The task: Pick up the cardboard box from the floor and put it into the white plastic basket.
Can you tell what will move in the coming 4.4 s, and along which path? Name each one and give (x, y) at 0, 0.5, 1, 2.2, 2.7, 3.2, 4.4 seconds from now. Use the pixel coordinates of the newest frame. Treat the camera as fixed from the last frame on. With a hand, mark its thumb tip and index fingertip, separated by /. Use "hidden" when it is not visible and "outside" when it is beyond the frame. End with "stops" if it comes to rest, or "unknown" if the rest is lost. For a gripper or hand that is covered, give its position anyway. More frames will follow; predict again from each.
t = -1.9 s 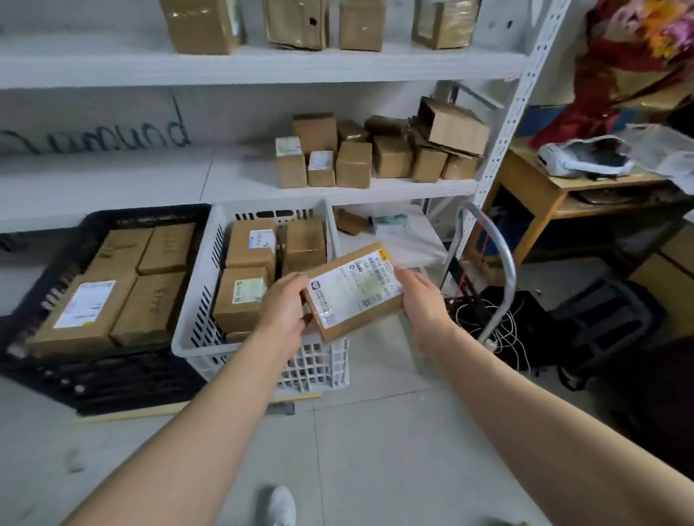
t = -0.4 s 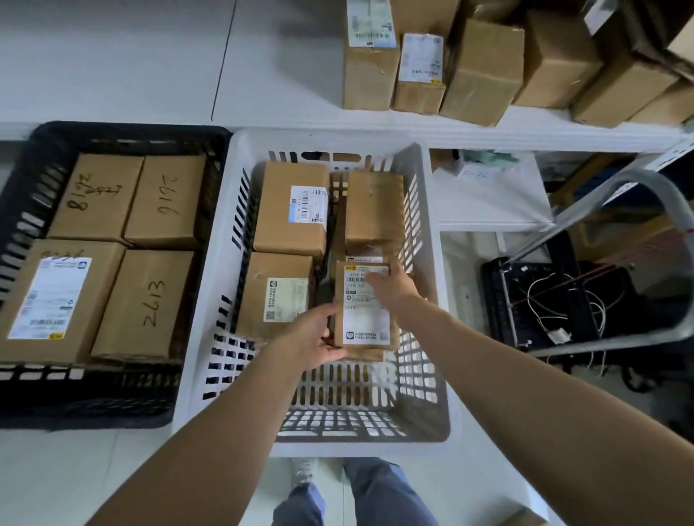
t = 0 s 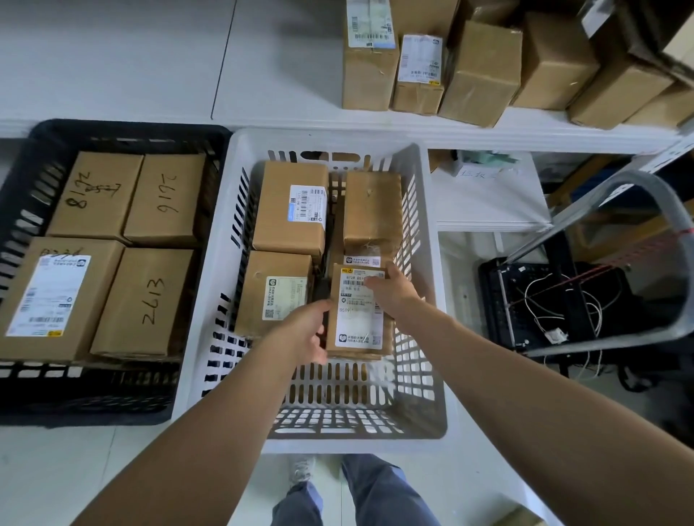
small cardboard box with blue-marked barcode label: (522, 518) (522, 518) (522, 518) (522, 518) (522, 518) outside outside
left hand: (338, 306)/(331, 323) (337, 299)/(337, 309) (319, 258)/(321, 265) outside outside outside outside
right hand: (370, 280)/(372, 267) (370, 284)/(382, 271) (388, 255)/(383, 253) outside outside outside outside

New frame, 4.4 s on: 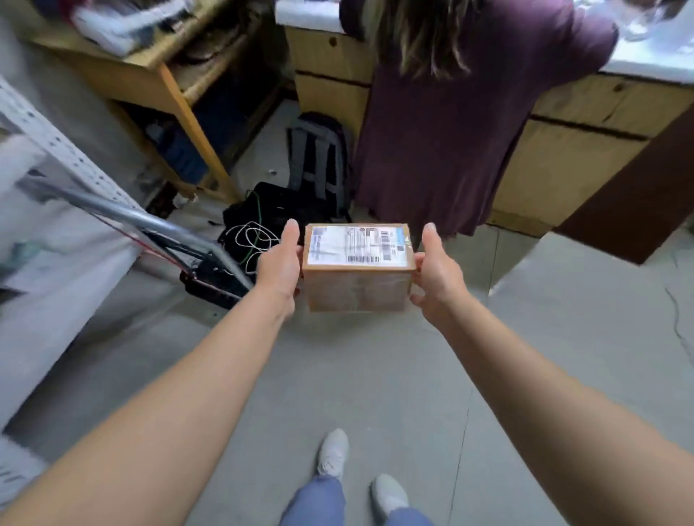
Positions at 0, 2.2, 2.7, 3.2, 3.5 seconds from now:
small cardboard box with blue-marked barcode label: (358, 264) outside outside stops
right hand: (425, 226)/(404, 265) outside unknown

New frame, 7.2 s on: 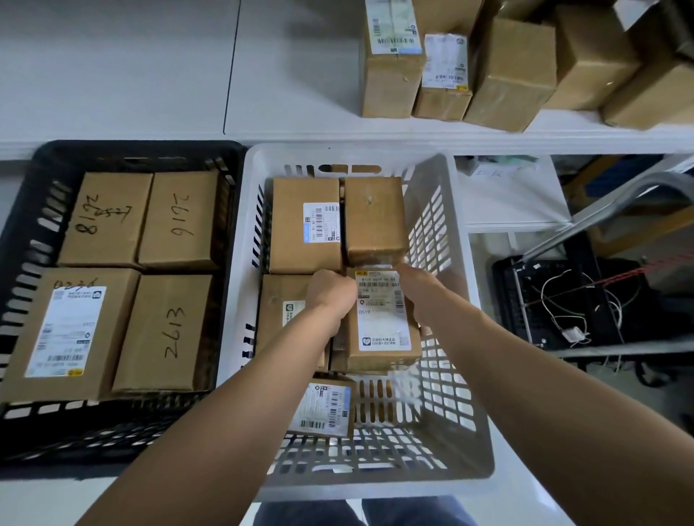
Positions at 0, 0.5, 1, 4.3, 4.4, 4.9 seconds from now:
cardboard box with yellow-cornered white label: (383, 314) (370, 307) (360, 326) (366, 319) stops
right hand: (407, 265)/(407, 273) (387, 268)/(385, 278) (381, 280)/(375, 296) (358, 397)/(354, 415) (334, 392)/(340, 416) (153, 318)/(183, 325)

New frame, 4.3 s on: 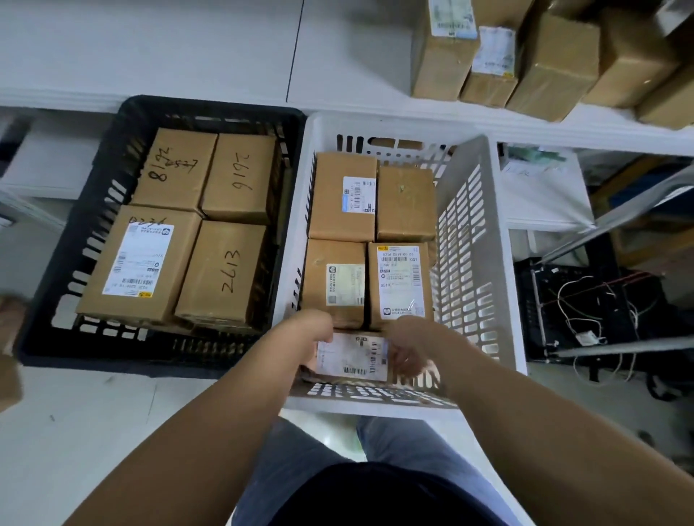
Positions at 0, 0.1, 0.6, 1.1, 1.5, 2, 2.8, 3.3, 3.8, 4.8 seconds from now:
left hand: (329, 340)/(328, 340) (330, 324)/(336, 332) (129, 258)/(145, 253) (100, 271)/(120, 260) (123, 315)/(141, 311) (111, 303)/(138, 286) (124, 189)/(139, 176) (135, 187)/(143, 177) (118, 217)/(132, 216) outside
right hand: (392, 343)/(387, 359) (374, 331)/(377, 355) (222, 248)/(241, 263) (236, 255)/(258, 266) (268, 271)/(271, 293) (266, 278)/(247, 293) (259, 180)/(286, 191) (247, 173)/(268, 179) (256, 214)/(270, 233) (240, 413)/(271, 351)

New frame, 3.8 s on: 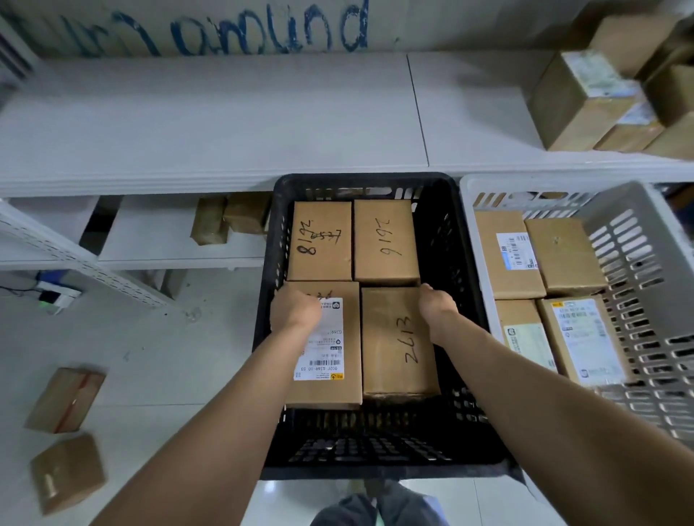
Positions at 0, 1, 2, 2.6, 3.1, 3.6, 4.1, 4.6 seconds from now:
left hand: (299, 301)/(302, 297) outside (573, 328)/(583, 336) (536, 285)/(532, 264) (516, 309)/(494, 293) (516, 341)/(491, 323) (523, 330)/(509, 319) (518, 338)/(504, 325)
right hand: (426, 283)/(428, 298) outside (629, 321)/(613, 327) (612, 274)/(608, 274) (591, 272)/(583, 269) (588, 314)/(580, 331) (583, 320)/(576, 333) (605, 321)/(588, 329)

